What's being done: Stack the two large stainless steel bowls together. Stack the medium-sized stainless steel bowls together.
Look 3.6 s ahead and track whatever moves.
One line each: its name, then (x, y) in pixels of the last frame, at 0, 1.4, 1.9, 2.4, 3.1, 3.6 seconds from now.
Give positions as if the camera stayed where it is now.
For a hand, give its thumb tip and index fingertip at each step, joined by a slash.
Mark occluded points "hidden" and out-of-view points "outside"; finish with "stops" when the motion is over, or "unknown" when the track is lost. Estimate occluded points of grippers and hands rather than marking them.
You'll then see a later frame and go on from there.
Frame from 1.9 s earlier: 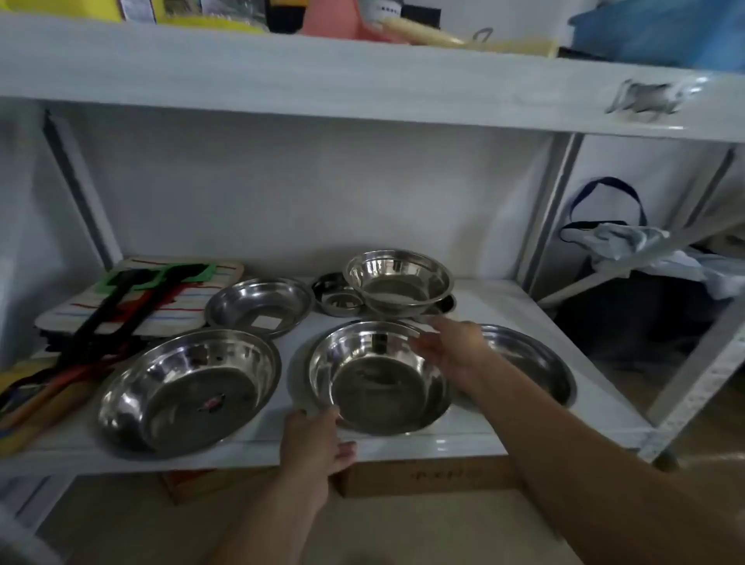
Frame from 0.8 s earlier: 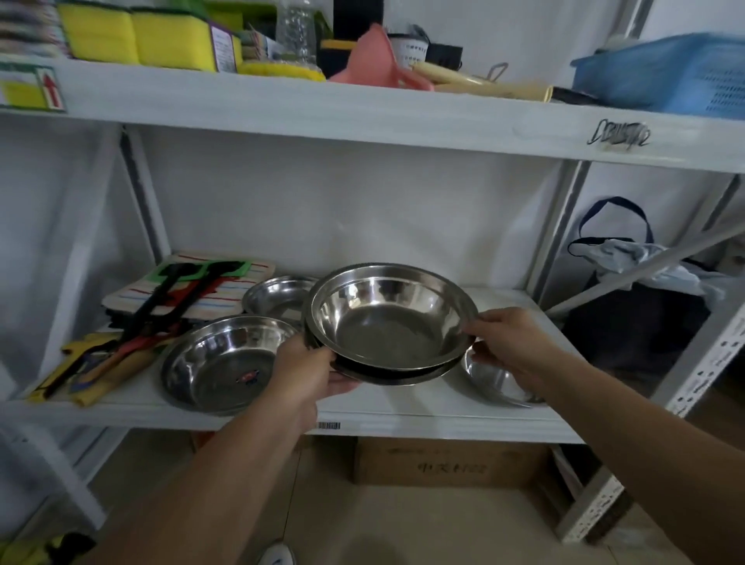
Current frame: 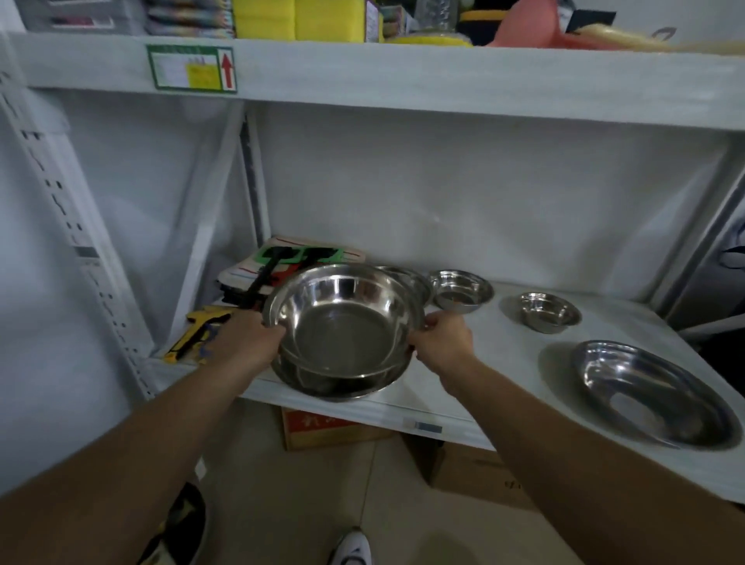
large steel bowl: (343, 323) (349, 344) stops
medium steel bowl with white label: (404, 281) (385, 289) (441, 237) (563, 296) (628, 364) (502, 369)
plain medium steel bowl: (654, 394) (654, 394) (654, 394) (657, 387) (631, 444) hidden
left hand: (284, 326)/(282, 341) (420, 305)/(406, 306) (443, 279)/(451, 271) (520, 328)/(534, 336) (559, 388)/(557, 371) (461, 384)/(459, 364)
right hand: (411, 337)/(410, 338) (514, 390)/(514, 378) (557, 389)/(548, 395) (656, 436)/(646, 443) (713, 439)/(679, 449) (562, 400)/(555, 411)

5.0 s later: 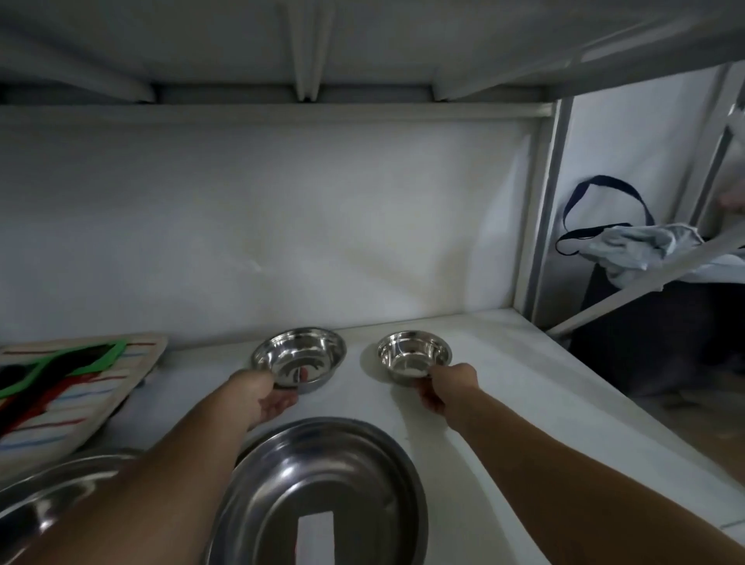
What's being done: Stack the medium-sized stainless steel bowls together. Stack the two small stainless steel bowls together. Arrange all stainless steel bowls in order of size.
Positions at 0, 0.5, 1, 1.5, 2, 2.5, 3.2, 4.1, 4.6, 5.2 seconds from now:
large steel bowl with colored sticker: hidden hidden hidden hidden hidden hidden hidden outside outside (319, 474)
medium steel bowl with white label: (320, 501) (320, 501) (320, 501) (320, 501) (320, 501) (320, 501) (58, 439) outside outside (313, 474)
small steel bowl with colored sticker: (298, 359) (343, 305) (499, 444) (497, 457) stops
smallest plain steel bowl: (414, 356) (466, 315) (624, 403) (621, 419) (617, 423) stops
left hand: (281, 382)/(285, 385) (321, 339)/(330, 340) (481, 503)/(477, 485) (488, 524)/(472, 505) outside outside outside outside outside (196, 525)/(217, 515)
right hand: (431, 382)/(428, 380) (501, 351)/(492, 344) (724, 475)/(706, 468) (718, 490)/(701, 480) outside (421, 561)/(417, 563) (202, 458)/(196, 465) outside/(150, 534) (169, 540)/(179, 544) (426, 483)/(426, 482)

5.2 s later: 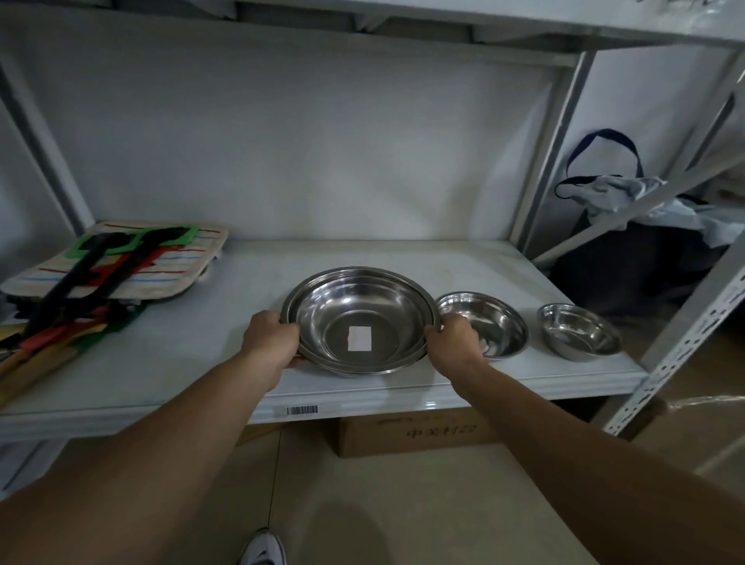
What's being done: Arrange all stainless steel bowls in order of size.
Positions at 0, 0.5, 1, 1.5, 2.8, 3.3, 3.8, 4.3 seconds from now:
medium steel bowl with white label: (361, 319) (370, 323) (369, 344) stops
small steel bowl with colored sticker: (483, 325) (483, 325) (483, 325) (487, 318) (355, 323) (351, 337) (357, 328) (357, 328)
smallest plain steel bowl: (579, 331) (579, 331) (579, 331) (573, 329) (393, 291) (356, 316) stops
left hand: (293, 334)/(303, 332) (328, 305)/(316, 291) (473, 351)/(478, 360) (467, 343)/(486, 352) (323, 321)/(323, 325) (304, 307)/(309, 319) (313, 295)/(292, 301) (328, 317)/(302, 316)
right hand: (433, 329)/(432, 333) (472, 329)/(462, 335) (606, 362)/(591, 368) (606, 355)/(596, 353) (433, 318)/(422, 319) (383, 331)/(384, 330) (412, 302)/(425, 289) (400, 316)/(416, 310)

